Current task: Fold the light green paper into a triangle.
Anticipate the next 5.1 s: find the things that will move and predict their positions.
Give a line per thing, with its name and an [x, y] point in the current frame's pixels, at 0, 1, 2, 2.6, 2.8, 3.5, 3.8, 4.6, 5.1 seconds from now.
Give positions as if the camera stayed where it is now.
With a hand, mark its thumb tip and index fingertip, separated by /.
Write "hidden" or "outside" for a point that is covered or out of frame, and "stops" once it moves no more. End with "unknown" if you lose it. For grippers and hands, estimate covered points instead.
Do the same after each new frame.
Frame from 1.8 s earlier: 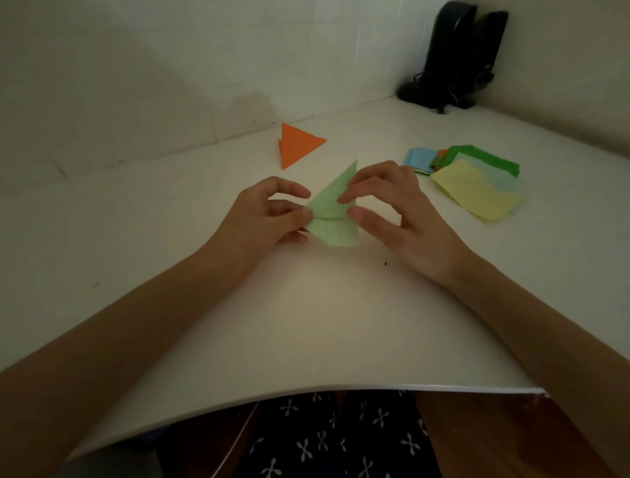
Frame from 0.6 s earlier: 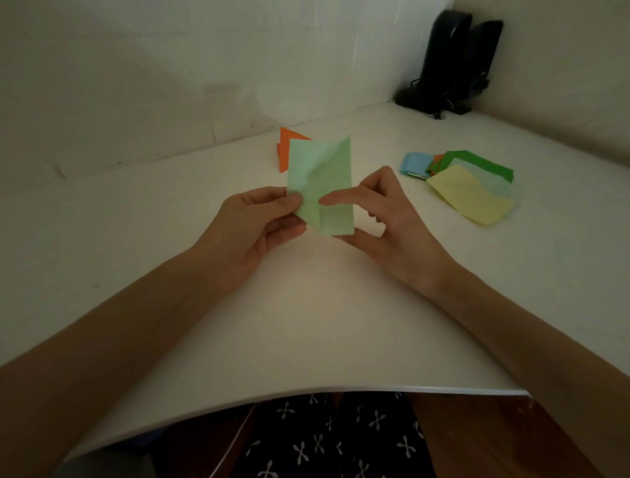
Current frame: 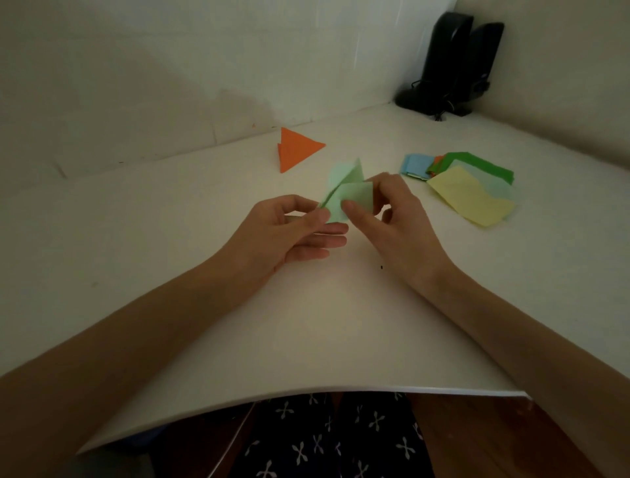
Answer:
light green paper: [348, 193] [339, 202] [337, 223] [352, 222] [355, 218] [356, 218] [351, 224] [347, 224] [352, 223]
left hand: [332, 209]/[331, 214] [322, 191]/[330, 214] [319, 218]/[315, 222] [322, 244]/[326, 248] [322, 243]/[325, 247] [322, 249]/[335, 244] [309, 248]/[309, 255] [325, 262]/[334, 253] [328, 259]/[335, 256]
right hand: [342, 202]/[353, 202] [355, 196]/[354, 200] [342, 219]/[342, 203] [333, 232]/[349, 197] [334, 225]/[350, 195] [346, 220]/[353, 192] [347, 223]/[345, 191] [325, 211]/[348, 183] [346, 221]/[355, 211]

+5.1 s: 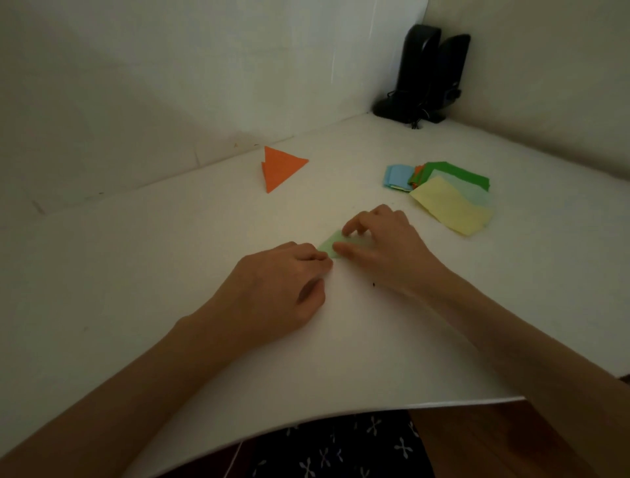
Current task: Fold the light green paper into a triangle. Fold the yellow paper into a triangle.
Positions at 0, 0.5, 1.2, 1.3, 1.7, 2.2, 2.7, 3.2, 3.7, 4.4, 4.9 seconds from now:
light green paper: [343, 243] [340, 238] [280, 170] [280, 170] [287, 151] [284, 160] stops
yellow paper: [451, 206] [451, 206] [451, 206] [451, 206] [430, 194] [366, 201] [327, 203] [333, 209] [352, 215] [357, 211] [357, 210]
left hand: [322, 282]/[328, 275] [316, 246]/[306, 226] [260, 172]/[255, 178] [259, 170]/[248, 174] [309, 178]/[303, 178] [290, 176]/[341, 219] [307, 204]/[324, 190] [334, 212]/[343, 197] [343, 228]/[329, 195] [327, 210]/[341, 206] [328, 214]/[333, 206]
right hand: [336, 239]/[343, 227] [335, 245]/[352, 235] [291, 169]/[295, 159] [307, 163]/[308, 154] [417, 197]/[449, 176] [354, 200]/[346, 192] [325, 225]/[323, 225] [330, 218]/[344, 230] [330, 218]/[340, 200] [349, 203]/[356, 197] [354, 200]/[359, 192]

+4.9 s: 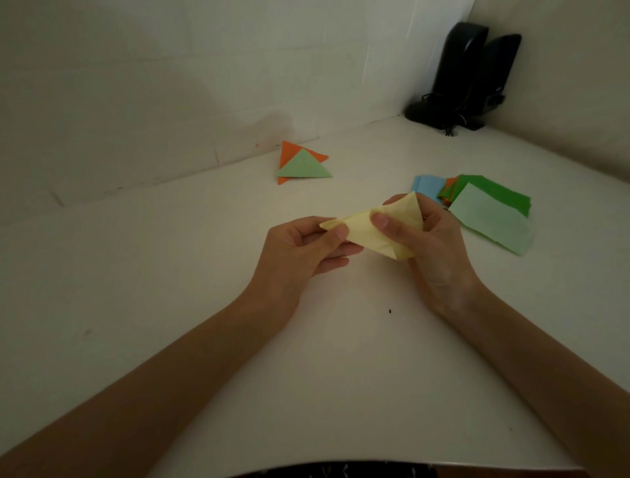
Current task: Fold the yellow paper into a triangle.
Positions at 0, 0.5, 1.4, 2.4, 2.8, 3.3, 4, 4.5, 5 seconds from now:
yellow paper: [378, 228] [379, 221] [385, 222] [380, 207] [392, 208] [395, 201] [407, 197] [403, 195] [390, 191]
left hand: [346, 230]/[352, 222] [335, 220]/[349, 216] [337, 227]/[345, 216] [315, 211]/[329, 206] [347, 224]/[349, 220] [352, 230]/[356, 224] [369, 245]/[366, 228] [359, 231]/[366, 229] [352, 228]/[359, 226]
right hand: [375, 218]/[382, 209] [366, 223]/[386, 196] [376, 219]/[388, 200] [410, 187]/[393, 185] [368, 221]/[368, 211] [373, 214]/[379, 205] [383, 209]/[392, 202] [387, 208]/[390, 199] [365, 231]/[363, 223]

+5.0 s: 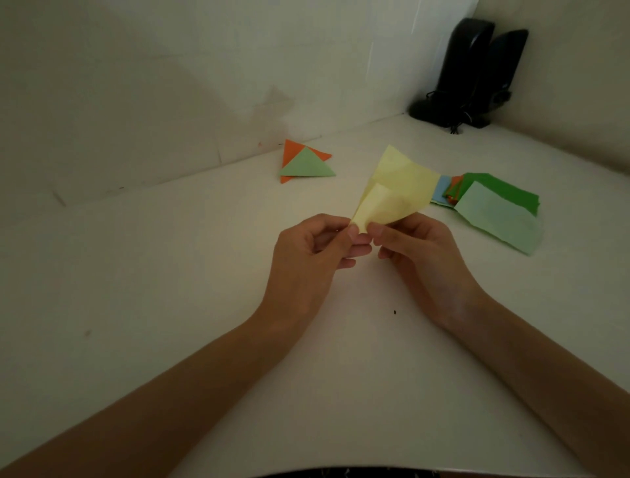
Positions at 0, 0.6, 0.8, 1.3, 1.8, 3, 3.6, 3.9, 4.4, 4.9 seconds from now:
yellow paper: [395, 189] [393, 193] [403, 193] [389, 194] [372, 199] [365, 190] [353, 210] [351, 222] [337, 241] [339, 242]
left hand: [356, 227]/[362, 224] [355, 232]/[365, 228] [362, 231]/[367, 228] [351, 219]/[357, 230] [325, 202]/[325, 217] [334, 214]/[340, 212] [331, 222]/[336, 216] [324, 214]/[332, 219] [321, 228]/[310, 216] [299, 260]/[327, 266]
right hand: [369, 230]/[367, 222] [370, 222]/[368, 222] [377, 219]/[378, 227] [388, 215]/[379, 222] [380, 221]/[382, 235] [361, 217]/[360, 225] [366, 209]/[358, 212] [360, 219]/[365, 212] [353, 253]/[353, 251] [345, 250]/[356, 263]

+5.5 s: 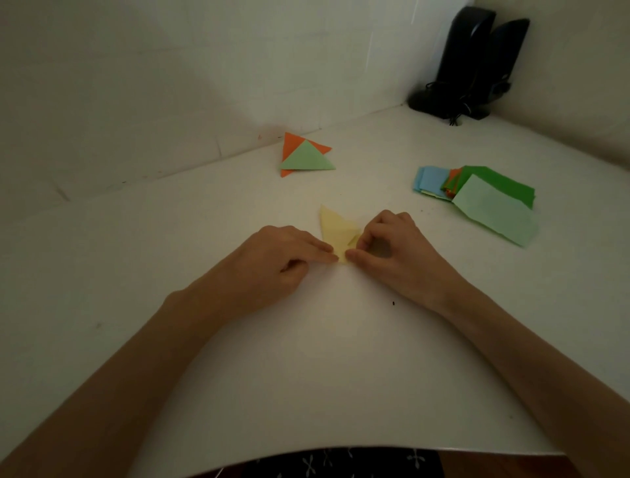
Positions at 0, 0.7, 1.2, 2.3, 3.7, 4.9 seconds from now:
yellow paper: [339, 235] [343, 244] [346, 245] [341, 240] [363, 218] [351, 214]
left hand: [303, 254]/[336, 254] [315, 262]/[333, 273] [334, 268]/[329, 267] [317, 247]/[305, 249] [339, 232]/[336, 229] [324, 226]/[323, 230]
right hand: [344, 250]/[355, 252] [358, 252]/[343, 240] [363, 256]/[348, 241] [334, 236]/[358, 245] [339, 221]/[339, 217] [365, 203]/[355, 222]

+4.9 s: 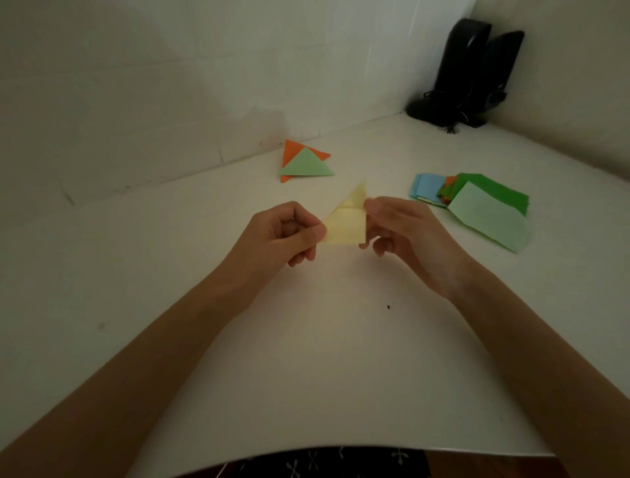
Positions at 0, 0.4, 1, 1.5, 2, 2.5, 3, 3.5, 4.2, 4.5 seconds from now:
yellow paper: [348, 220] [353, 234] [318, 198] [353, 206] [337, 211] [341, 204] [345, 230] [353, 245] [347, 250] [349, 250]
left hand: [321, 231]/[320, 235] [330, 240]/[336, 234] [297, 209]/[309, 217] [325, 222]/[339, 226] [312, 224]/[318, 213] [325, 219]/[331, 222] [331, 233]/[338, 225] [331, 273]/[316, 270] [327, 274]/[314, 270] [323, 277]/[314, 259]
right hand: [361, 209]/[352, 227] [373, 195]/[357, 202] [345, 252]/[326, 212] [345, 214]/[340, 208] [354, 219]/[352, 199] [344, 219]/[342, 213] [347, 218]/[353, 230] [336, 245]/[358, 227] [385, 276]/[356, 263] [381, 277]/[355, 264]

